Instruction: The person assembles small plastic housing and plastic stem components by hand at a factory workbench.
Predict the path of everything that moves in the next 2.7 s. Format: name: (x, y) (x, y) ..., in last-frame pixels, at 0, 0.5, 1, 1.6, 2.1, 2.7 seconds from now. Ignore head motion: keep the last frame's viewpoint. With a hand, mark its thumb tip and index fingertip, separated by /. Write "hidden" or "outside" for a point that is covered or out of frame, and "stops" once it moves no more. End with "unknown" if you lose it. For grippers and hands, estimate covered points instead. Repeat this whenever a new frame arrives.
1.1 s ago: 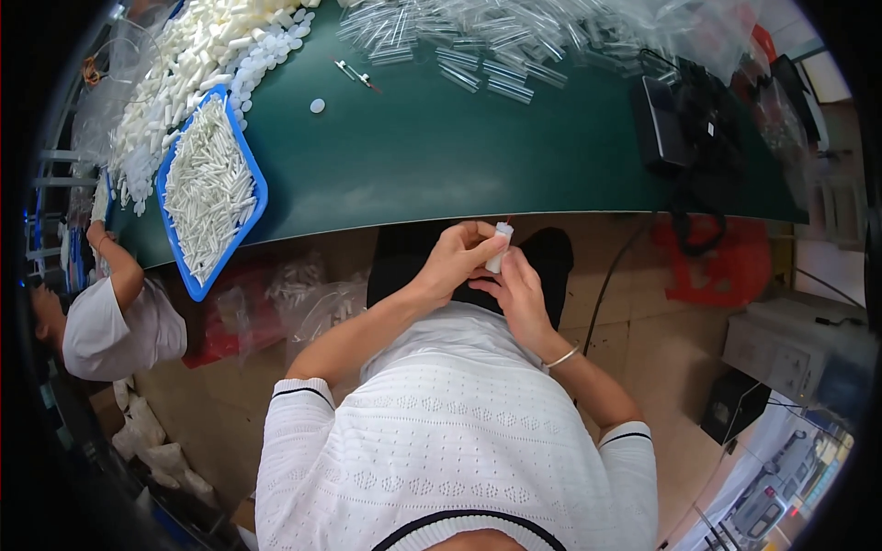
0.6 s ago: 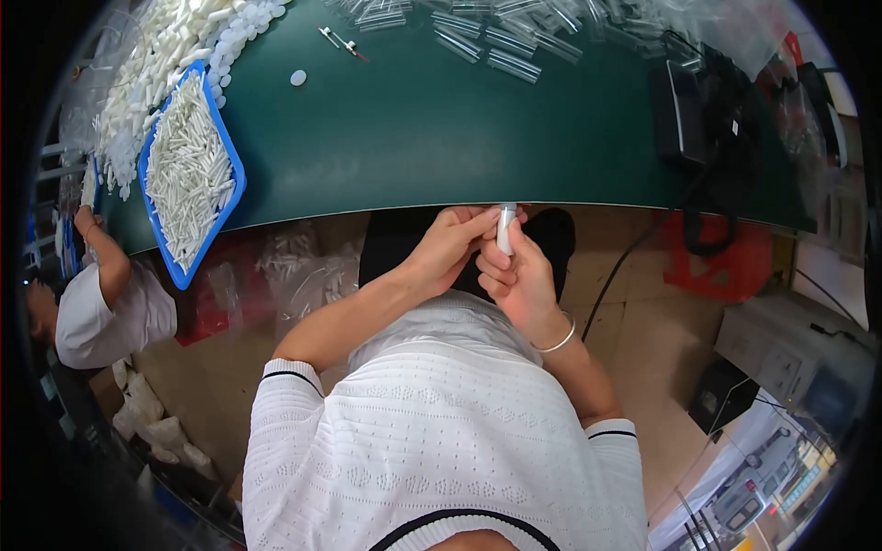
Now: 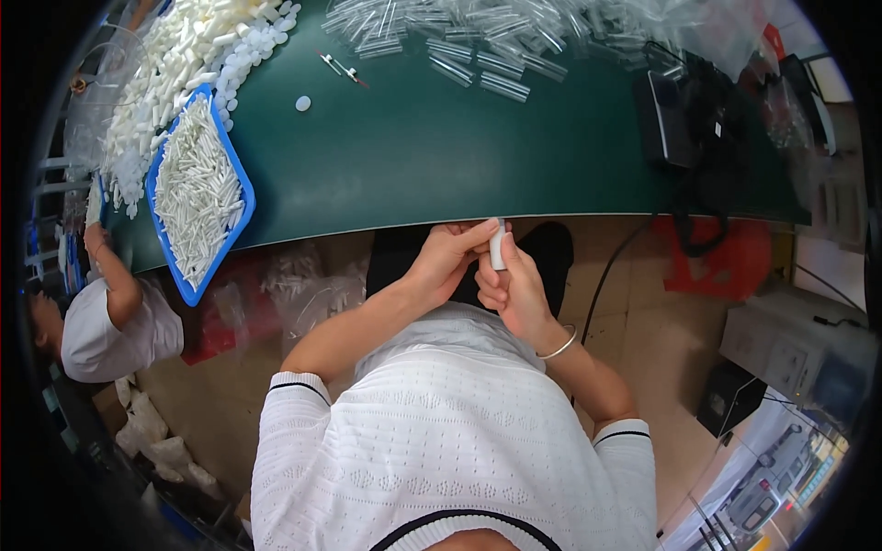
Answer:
white plastic tube housing with cap: (498, 245) (470, 259) (453, 262) hidden hidden hidden
thin stem with red tip: (354, 76) (354, 76) (354, 76) (333, 57) (385, 150) (401, 177)
left hand: (493, 221)/(503, 223) (464, 240)/(485, 239) (446, 242)/(469, 251) (336, 333)/(325, 328) (303, 111)/(304, 100) (380, 173)/(387, 163)
right hand: (515, 228)/(491, 265) (480, 287)/(489, 231) (461, 284)/(457, 230) (369, 77)/(354, 72) (399, 145)/(393, 139) (406, 179)/(405, 172)

